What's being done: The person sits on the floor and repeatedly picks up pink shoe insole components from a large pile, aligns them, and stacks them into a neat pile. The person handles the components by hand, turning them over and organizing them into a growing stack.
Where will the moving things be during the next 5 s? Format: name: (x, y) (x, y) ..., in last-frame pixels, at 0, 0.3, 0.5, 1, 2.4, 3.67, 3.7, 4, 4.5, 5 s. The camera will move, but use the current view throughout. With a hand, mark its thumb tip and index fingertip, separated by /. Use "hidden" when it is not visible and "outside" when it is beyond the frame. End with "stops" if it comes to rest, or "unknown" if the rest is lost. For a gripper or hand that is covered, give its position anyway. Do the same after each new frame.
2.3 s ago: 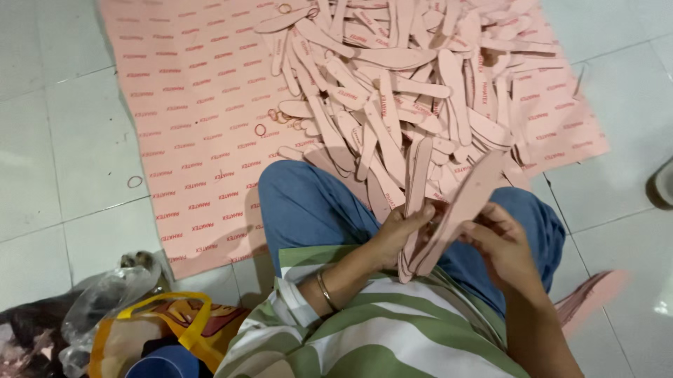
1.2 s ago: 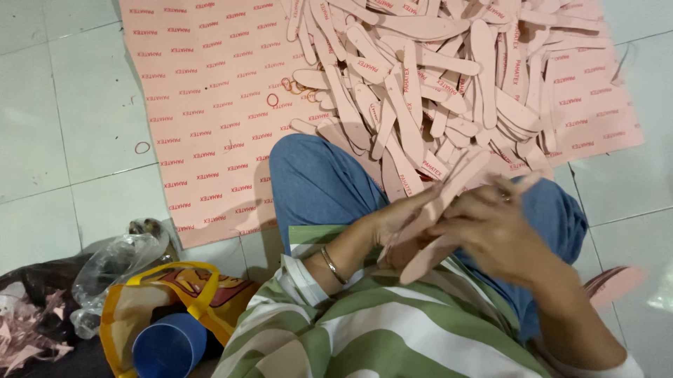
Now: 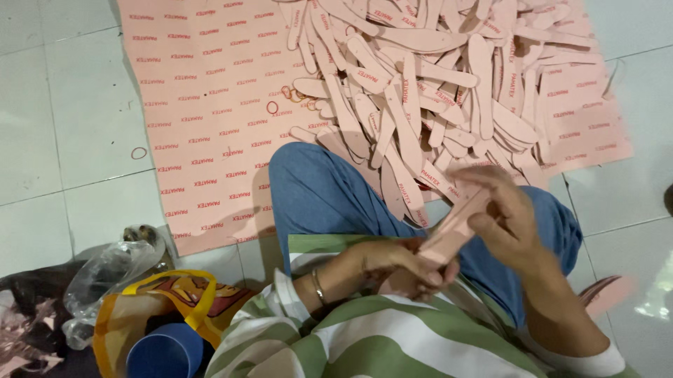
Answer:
bunch of pink insoles: (442, 239) (452, 241) (441, 246) (366, 203) (381, 190) (386, 205) (386, 206) (378, 193) (359, 169) (368, 171)
single pink insole: hidden hidden hidden hidden (414, 189) (407, 178) (407, 179) (425, 173) (453, 186) (501, 194)
single pink insole: hidden hidden hidden hidden (419, 189) (449, 176) (449, 177) (475, 161) (466, 220) (527, 179)
left hand: (435, 278)/(440, 280) (436, 285)/(444, 290) (425, 290)/(458, 283) (389, 217)/(389, 217) (412, 203)/(410, 192) (414, 180)/(408, 181) (415, 180)/(409, 183) (402, 176)/(395, 175) (369, 156)/(382, 171) (379, 160)/(396, 167)
right hand: (475, 210)/(466, 175) (543, 207)/(481, 174) (543, 201)/(477, 193) (374, 117)/(348, 123) (461, 204)/(456, 204) (489, 218)/(491, 207) (488, 218)/(490, 207) (506, 210)/(513, 198) (531, 212)/(534, 230) (581, 210)/(590, 213)

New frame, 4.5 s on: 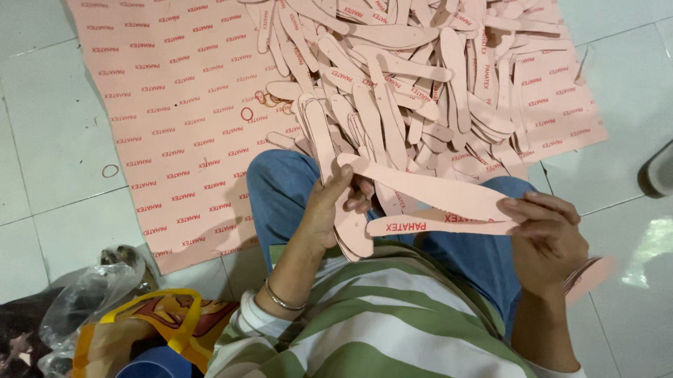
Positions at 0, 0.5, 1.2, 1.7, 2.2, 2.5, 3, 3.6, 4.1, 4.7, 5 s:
bunch of pink insoles: (334, 178) (344, 180) (389, 205) (357, 198) (355, 195) (353, 195) (343, 192) (345, 193) (323, 172) (381, 198) (382, 197)
single pink insole: (431, 190) (480, 193) (441, 201) (399, 170) (386, 161) (366, 153) (355, 151) (355, 153) (346, 131) (416, 177) (421, 179)
single pink insole: (447, 223) (505, 175) (438, 224) (462, 201) (490, 179) (463, 182) (439, 190) (429, 191) (395, 212) (438, 185) (460, 188)
left hand: (344, 165)/(358, 179) (354, 169)/(373, 174) (413, 218)/(414, 213) (383, 204)/(383, 198) (387, 198)/(381, 194) (384, 189)/(378, 183) (374, 183)/(374, 173) (374, 185)/(378, 173) (359, 174)/(354, 170) (412, 214)/(411, 207) (413, 215)/(411, 208)
right hand: (509, 210)/(513, 228) (558, 204)/(567, 207) (463, 209)/(462, 180) (470, 204)/(472, 179) (505, 187)/(505, 175) (479, 198)/(470, 195) (446, 215)/(441, 211) (436, 218)/(422, 215) (437, 253)/(423, 212) (448, 210)/(449, 186) (477, 196)/(474, 182)

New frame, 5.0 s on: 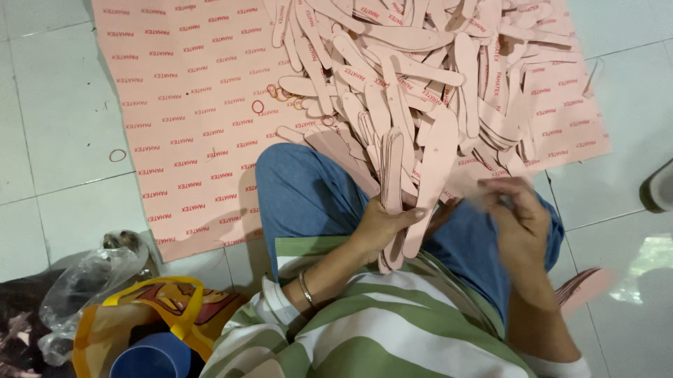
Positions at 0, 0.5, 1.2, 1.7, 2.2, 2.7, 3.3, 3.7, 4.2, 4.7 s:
bunch of pink insoles: (392, 194) (418, 203) (393, 180) (420, 195) (398, 177) (411, 185) (437, 191) (404, 156) (407, 164) (417, 206)
single pink insole: (432, 178) (443, 193) (442, 187) (461, 218) (452, 232) (440, 174) (444, 232) (455, 201) (446, 222) (449, 240)
single pink insole: (473, 189) (457, 233) (487, 184) (546, 186) (529, 204) (491, 208) (438, 240) (455, 206) (446, 225) (449, 242)
left hand: (423, 214)/(420, 207) (435, 237)/(440, 225) (418, 208)/(416, 201) (427, 230)/(430, 221) (414, 199)/(421, 197) (442, 212)/(438, 202) (423, 218)/(427, 218) (418, 165)/(432, 159) (427, 178)/(440, 182) (431, 185)/(447, 222)
right hand: (489, 198)/(487, 183) (446, 213)/(447, 206) (498, 211)/(493, 198) (506, 208)/(507, 203) (504, 233)/(501, 223) (462, 218)/(454, 223) (447, 254)/(439, 215) (450, 232)/(464, 188) (461, 235)/(449, 220) (491, 238)/(470, 226)

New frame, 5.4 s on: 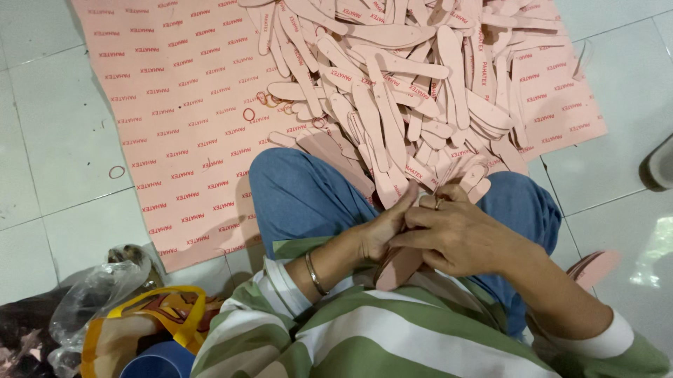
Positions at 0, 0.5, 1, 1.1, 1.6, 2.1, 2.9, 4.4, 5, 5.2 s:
bunch of pink insoles: (431, 223) (435, 211) (455, 232) (453, 242) (456, 243) (402, 188) (410, 183) stops
left hand: (411, 187)/(446, 217) (440, 242)/(443, 248) (445, 280)/(457, 280) (442, 289)/(449, 288) (449, 285)/(456, 286) (408, 190)/(423, 198) (402, 200)/(414, 198) (400, 193)/(408, 186) (397, 186)/(408, 184) (403, 191)/(405, 185)
right hand: (424, 253)/(397, 245) (505, 167)/(476, 122) (539, 211)/(469, 207) (516, 204)/(461, 220) (492, 202)/(484, 231) (398, 226)/(422, 170) (430, 201)/(422, 190) (427, 211)/(423, 199) (431, 207)/(429, 193) (421, 210)/(420, 198)

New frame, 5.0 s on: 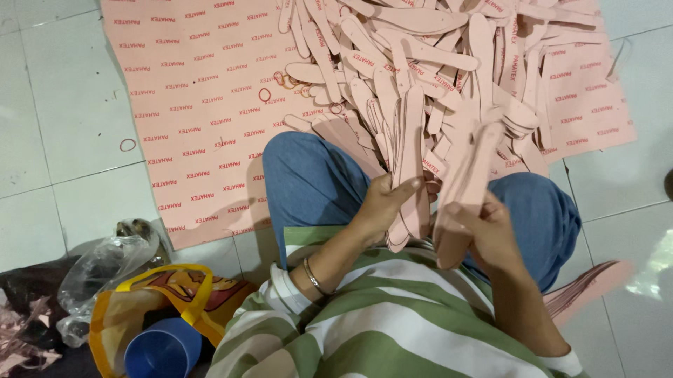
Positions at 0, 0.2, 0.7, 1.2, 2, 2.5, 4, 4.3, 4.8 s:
bunch of pink insoles: (431, 181) (432, 180) (441, 181) (437, 188) (439, 187) (443, 190) (443, 188) (443, 198) (497, 205)
left hand: (417, 181)/(429, 179) (422, 187)/(424, 180) (416, 180)/(424, 180) (416, 177)/(428, 178) (413, 181)/(422, 180) (425, 192)/(426, 194) (438, 200)/(441, 189) (453, 214)/(454, 189) (476, 241)/(488, 211)
right hand: (451, 205)/(450, 191) (440, 208)/(439, 195) (467, 208)/(463, 194) (444, 213)/(439, 206) (450, 214)/(446, 205) (459, 216)/(453, 208) (464, 206)/(462, 185) (453, 213)/(461, 178) (493, 202)/(505, 177)

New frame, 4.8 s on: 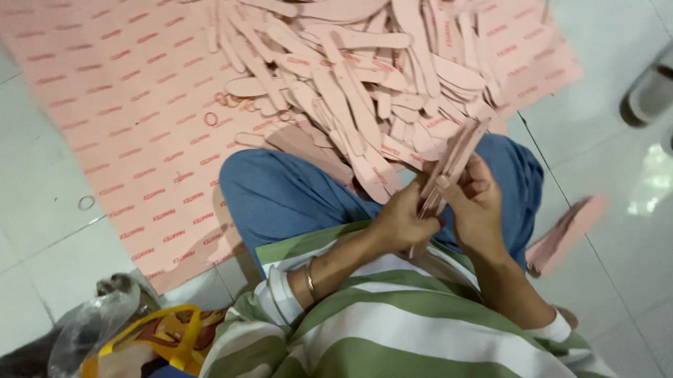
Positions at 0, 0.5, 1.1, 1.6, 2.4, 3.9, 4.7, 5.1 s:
bunch of pink insoles: (447, 181) (485, 190) (517, 231) (488, 236) (594, 221) (405, 161) (439, 197) (441, 196)
stack of pink insoles: (566, 235) (566, 235) (566, 235) (566, 235) (551, 240) (424, 152) (473, 191) (478, 193)
left hand: (436, 220)/(442, 187) (466, 232)/(463, 207) (488, 261)/(486, 228) (499, 240)/(511, 234) (482, 222)/(525, 210) (436, 174)/(443, 175) (426, 251)/(434, 223) (423, 246)/(422, 204)
right hand: (440, 180)/(446, 151) (475, 195)/(492, 152) (573, 207)/(546, 207) (490, 268)/(508, 240) (558, 216)/(591, 233) (418, 226)/(439, 178) (436, 218)/(453, 124) (423, 213)/(460, 145)

